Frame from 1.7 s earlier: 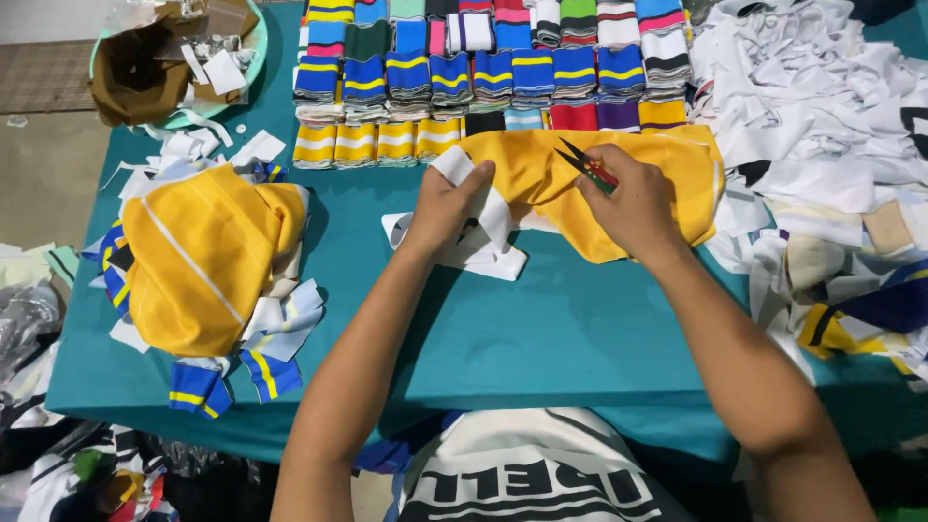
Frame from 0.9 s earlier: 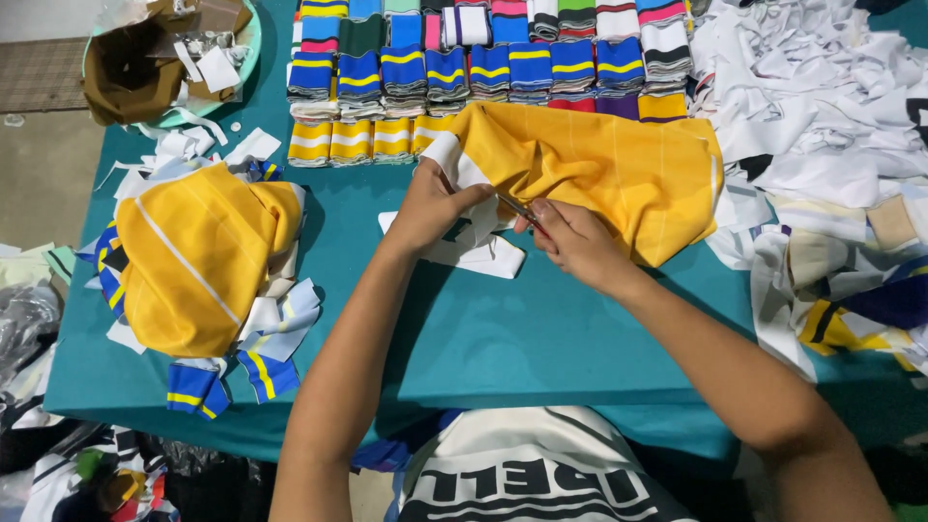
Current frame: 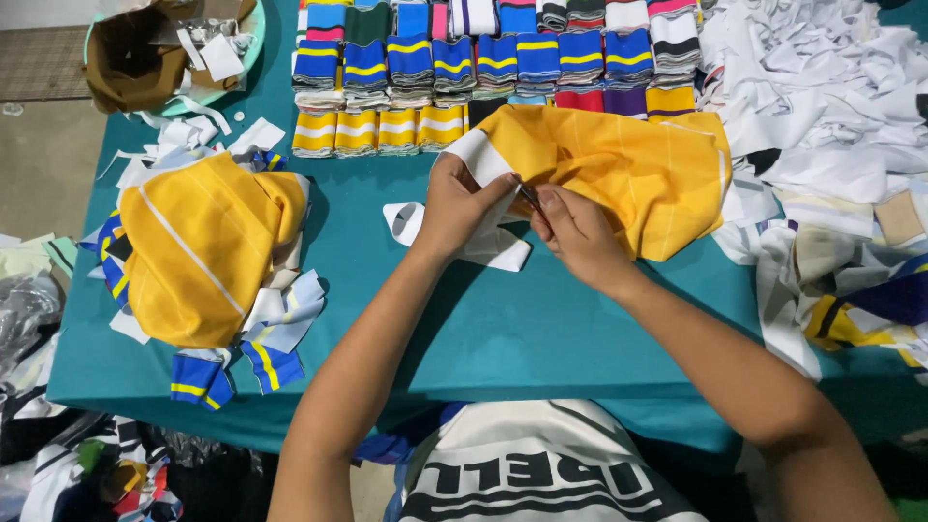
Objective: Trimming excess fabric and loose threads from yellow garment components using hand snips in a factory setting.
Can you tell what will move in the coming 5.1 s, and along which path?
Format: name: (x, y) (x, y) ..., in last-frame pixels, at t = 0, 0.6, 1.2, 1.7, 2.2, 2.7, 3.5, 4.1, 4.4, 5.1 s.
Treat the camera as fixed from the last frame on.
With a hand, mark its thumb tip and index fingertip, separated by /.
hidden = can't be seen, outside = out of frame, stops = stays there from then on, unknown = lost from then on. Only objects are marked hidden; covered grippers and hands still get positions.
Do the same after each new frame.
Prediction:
left hand: (507, 179)/(487, 158) (517, 195)/(504, 154) (519, 200)/(509, 153) (526, 203)/(516, 150) (529, 207)/(514, 148) (513, 206)/(503, 155) (525, 204)/(514, 152) (523, 206)/(515, 153) (524, 217)/(517, 165) (539, 225)/(533, 174)

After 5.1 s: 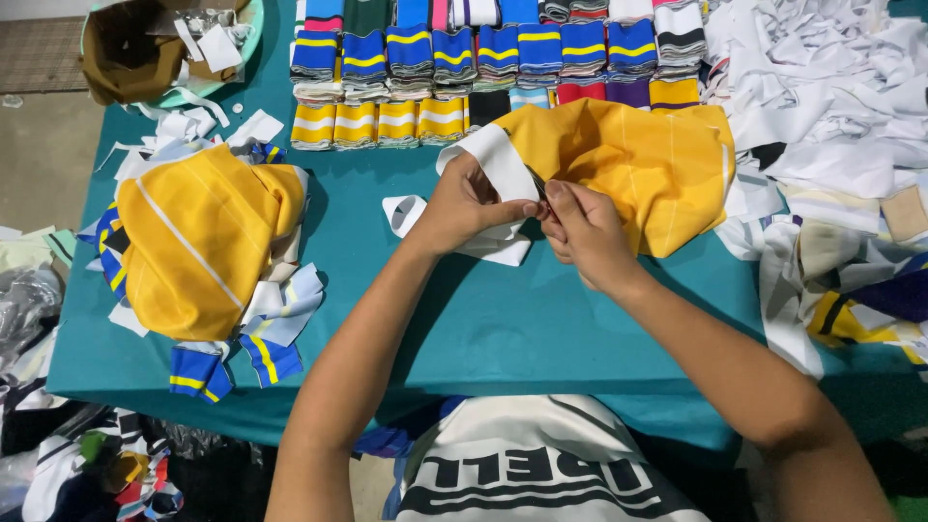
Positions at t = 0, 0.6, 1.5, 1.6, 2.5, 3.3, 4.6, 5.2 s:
yellow garment piece with white band: (599, 160) (599, 159) (597, 160) (597, 158) (598, 156) (577, 220) (591, 157) (597, 154)
thread snips: (541, 188) (545, 195) (543, 195) (543, 193) (553, 192) (664, 187) (585, 182) (580, 175)
left hand: (539, 218)/(533, 166) (531, 221)/(530, 180) (533, 226)/(530, 185) (528, 226)/(525, 186) (530, 200)/(523, 183) (486, 194)/(469, 193) (513, 158)/(505, 192) (530, 171)/(525, 174)
right hand: (553, 180)/(541, 221) (552, 176)/(550, 224) (553, 181)/(547, 220) (554, 180)/(546, 221) (566, 172)/(554, 213) (637, 227)/(634, 182) (551, 181)/(555, 166) (543, 190)/(549, 179)

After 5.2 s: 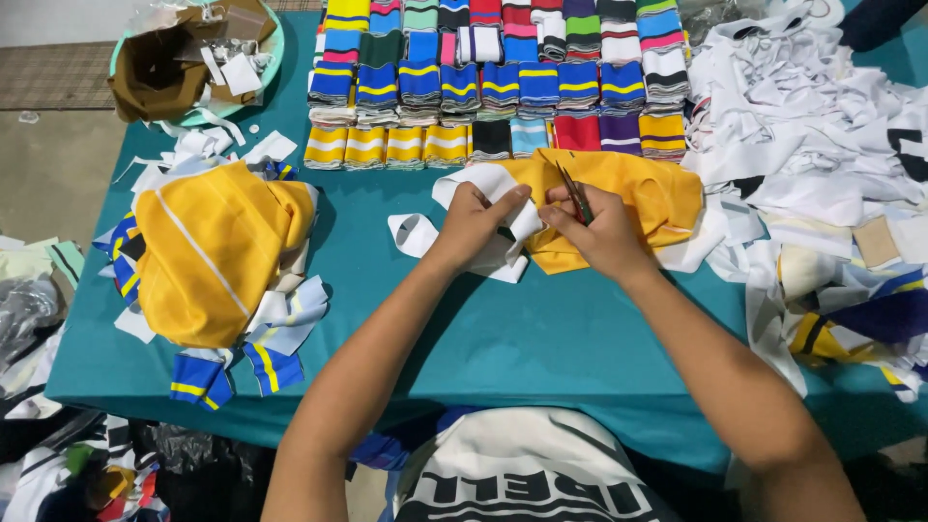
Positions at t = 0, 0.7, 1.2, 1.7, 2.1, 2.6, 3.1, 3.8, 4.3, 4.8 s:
yellow garment piece with white band: (592, 177) (608, 177) (567, 186) (565, 186) (569, 187) (582, 188) (583, 184) stops
thread snips: (576, 196) (577, 197) (642, 162) (620, 180) (634, 168) (563, 225) (549, 212) stops
left hand: (529, 191)/(525, 195) (513, 183)/(509, 197) (501, 165)/(494, 168) (498, 185)/(439, 157) (492, 180)/(457, 123) (510, 186)/(523, 168) (524, 189)/(523, 150) (547, 215)/(539, 150) (550, 218)/(536, 148) (550, 223)/(534, 145)
right hand: (541, 209)/(547, 200) (545, 201)/(555, 191) (635, 184)/(628, 149) (612, 200)/(601, 170) (608, 196)/(618, 156) (546, 217)/(540, 217) (566, 193)/(542, 238) (560, 198)/(545, 235) stops

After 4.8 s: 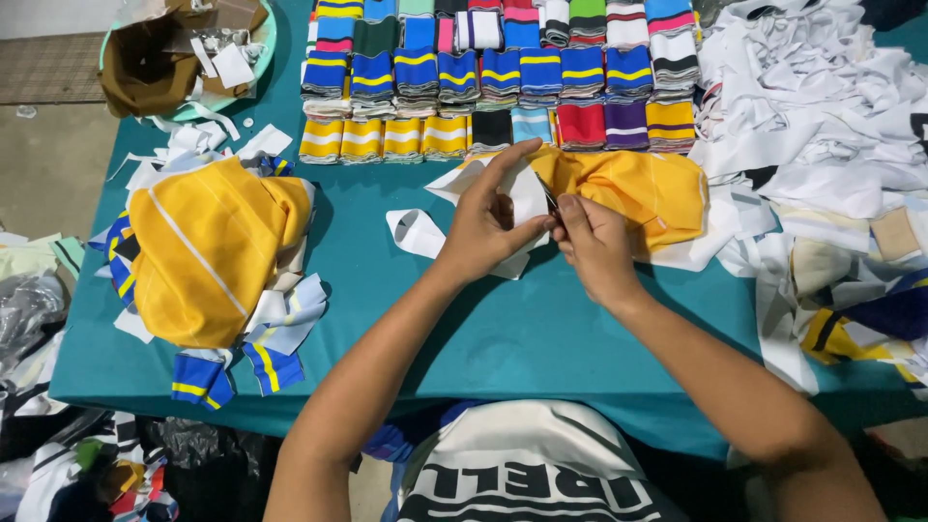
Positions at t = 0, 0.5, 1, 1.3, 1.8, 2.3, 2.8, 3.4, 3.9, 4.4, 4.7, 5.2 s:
yellow garment piece with white band: (589, 178) (589, 178) (587, 181) (589, 181) (589, 182) (590, 181) (590, 180) (590, 180) (591, 180) (569, 183) (566, 200) (578, 212)
thread snips: (552, 204) (554, 202) (547, 204) (548, 205) (549, 206) (553, 210) (556, 211) (558, 215) (556, 217) (591, 209) (621, 178) (606, 192)
left hand: (553, 222)/(536, 142) (552, 212)/(542, 146) (538, 200)/(528, 145) (550, 213)/(541, 146) (551, 215)/(539, 141) (554, 221)/(543, 145) (556, 230)/(546, 150) (560, 238)/(550, 152) (559, 239)/(553, 149) (536, 196)/(528, 138) (496, 167)/(512, 132) (495, 183)/(514, 147)
right hand: (566, 191)/(554, 235) (565, 190)/(552, 230) (558, 188)/(549, 236) (558, 194)/(551, 240) (560, 194)/(554, 239) (565, 195)/(551, 232) (566, 195)/(555, 233) (565, 190)/(557, 234) (559, 192)/(558, 238) (563, 212)/(577, 200) (597, 199)/(611, 166) (690, 149)/(686, 175)

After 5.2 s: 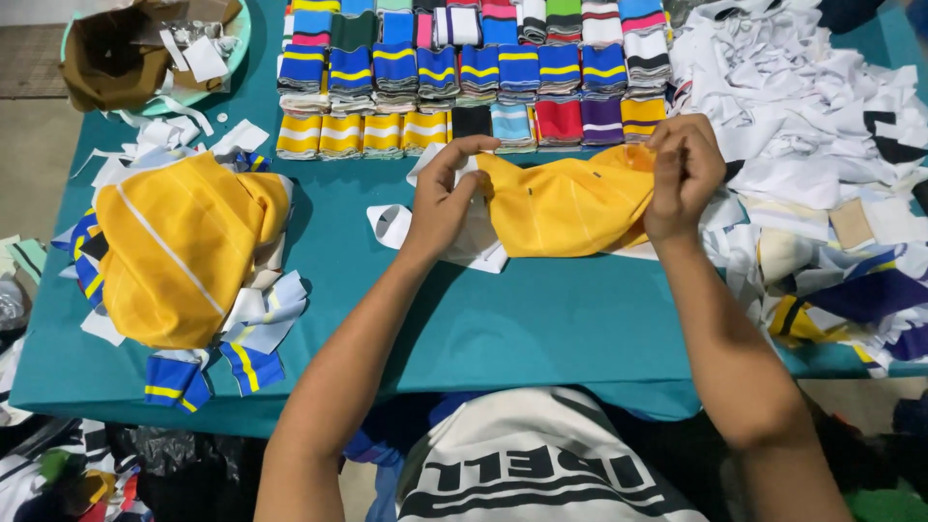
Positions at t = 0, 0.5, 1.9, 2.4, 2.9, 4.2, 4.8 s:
yellow garment piece with white band: (558, 203) (539, 213) (543, 224) (544, 229) (546, 194) (540, 171) (547, 185)
thread snips: (585, 185) (570, 199) (581, 200) (576, 214) (587, 182) (592, 167) (586, 173)
left hand: (478, 176)/(496, 140) (489, 172)/(496, 132) (489, 190)/(493, 163) (491, 208)/(498, 185) (479, 151)/(495, 132) (509, 161)/(486, 90) (488, 155)/(490, 126)
right hand: (664, 141)/(661, 167) (553, 212)/(561, 189) (562, 198)/(561, 204) (558, 200)/(563, 214) (571, 170)/(568, 161) (588, 153)/(579, 125) (580, 161)/(573, 128)

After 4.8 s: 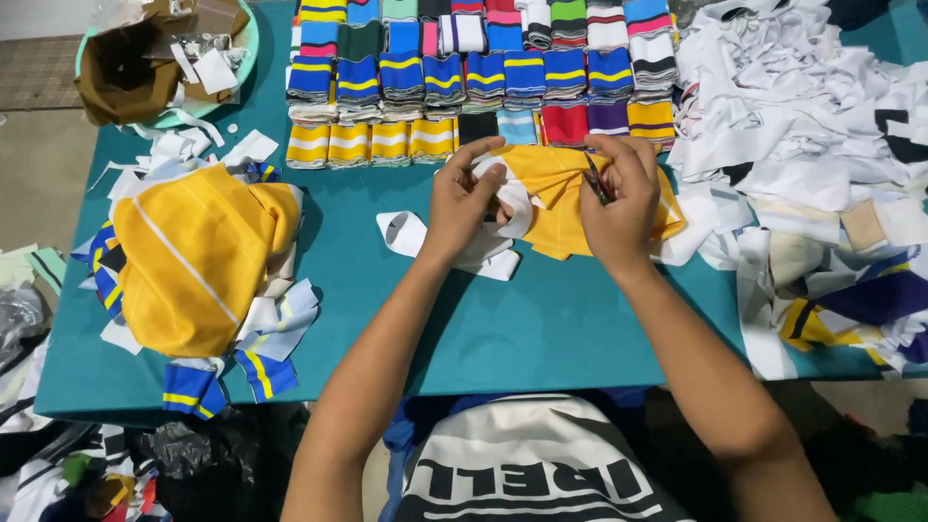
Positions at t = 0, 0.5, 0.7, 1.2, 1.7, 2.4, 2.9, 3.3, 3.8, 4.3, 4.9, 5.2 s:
yellow garment piece with white band: (558, 196) (551, 194) (548, 196) (546, 195) (549, 179) (569, 182) (570, 180) (571, 177) (574, 178) (576, 179) (577, 179) (548, 201)
thread snips: (597, 184) (574, 193) (580, 192) (561, 195) (562, 198) (531, 205) (534, 201) (533, 199) (537, 203) (535, 201) (538, 200) (586, 198)
left hand: (498, 167)/(500, 137) (516, 171)/(517, 140) (498, 171)/(502, 147) (522, 187)/(518, 149) (520, 197)/(520, 147) (519, 190)/(505, 128) (528, 203)/(520, 136) (523, 198)/(513, 132) (529, 210)/(523, 136) (525, 205)/(514, 131) (532, 213)/(527, 134) (520, 189)/(518, 140)
right hand: (592, 172)/(585, 140) (561, 178)/(557, 177) (564, 174)/(559, 177) (547, 185)/(545, 182) (536, 188)/(539, 189) (541, 187)/(538, 239) (540, 184)/(535, 229) (545, 191)/(534, 222) (542, 186)/(538, 227) (546, 189)/(535, 221) (548, 188)/(539, 223) (554, 183)/(564, 194)

